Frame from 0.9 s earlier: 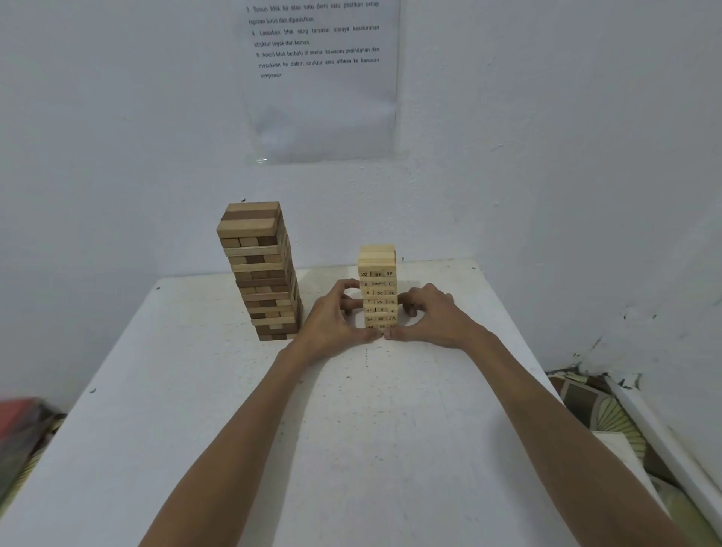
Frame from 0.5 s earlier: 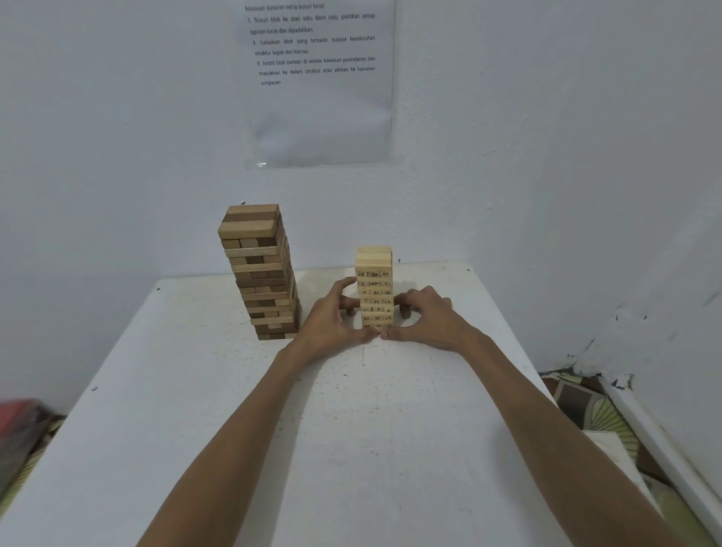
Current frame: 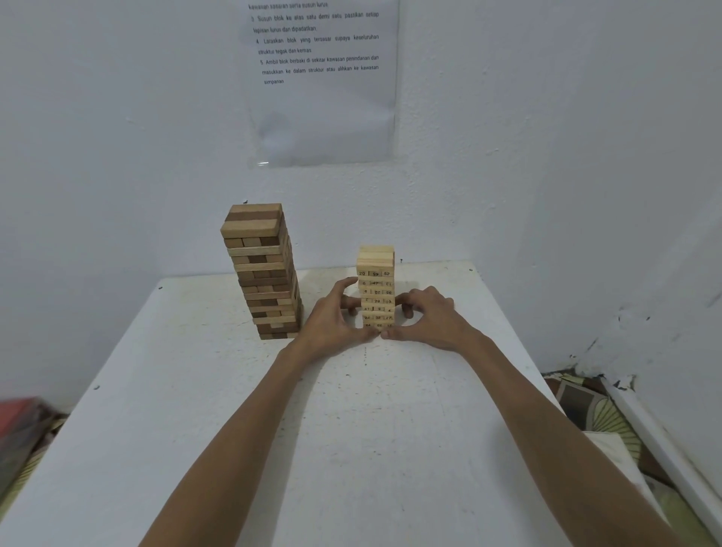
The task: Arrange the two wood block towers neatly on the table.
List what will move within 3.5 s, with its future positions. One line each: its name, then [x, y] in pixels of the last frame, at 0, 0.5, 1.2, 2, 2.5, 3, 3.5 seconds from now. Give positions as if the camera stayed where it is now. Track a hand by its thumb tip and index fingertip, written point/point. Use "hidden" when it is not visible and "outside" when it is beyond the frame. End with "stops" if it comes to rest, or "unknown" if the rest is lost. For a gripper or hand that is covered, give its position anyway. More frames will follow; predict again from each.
left hand: [382, 334]/[361, 282] [338, 282]/[345, 278] [329, 239]/[358, 236] [334, 236]/[361, 233] [342, 227]/[371, 227] [322, 251]/[355, 253] [340, 271]/[385, 272]
right hand: [382, 330]/[387, 305] [432, 275]/[409, 282] [421, 241]/[394, 234] [422, 234]/[398, 224] [409, 232]/[389, 225] [440, 260]/[406, 254] [416, 271]/[379, 266]

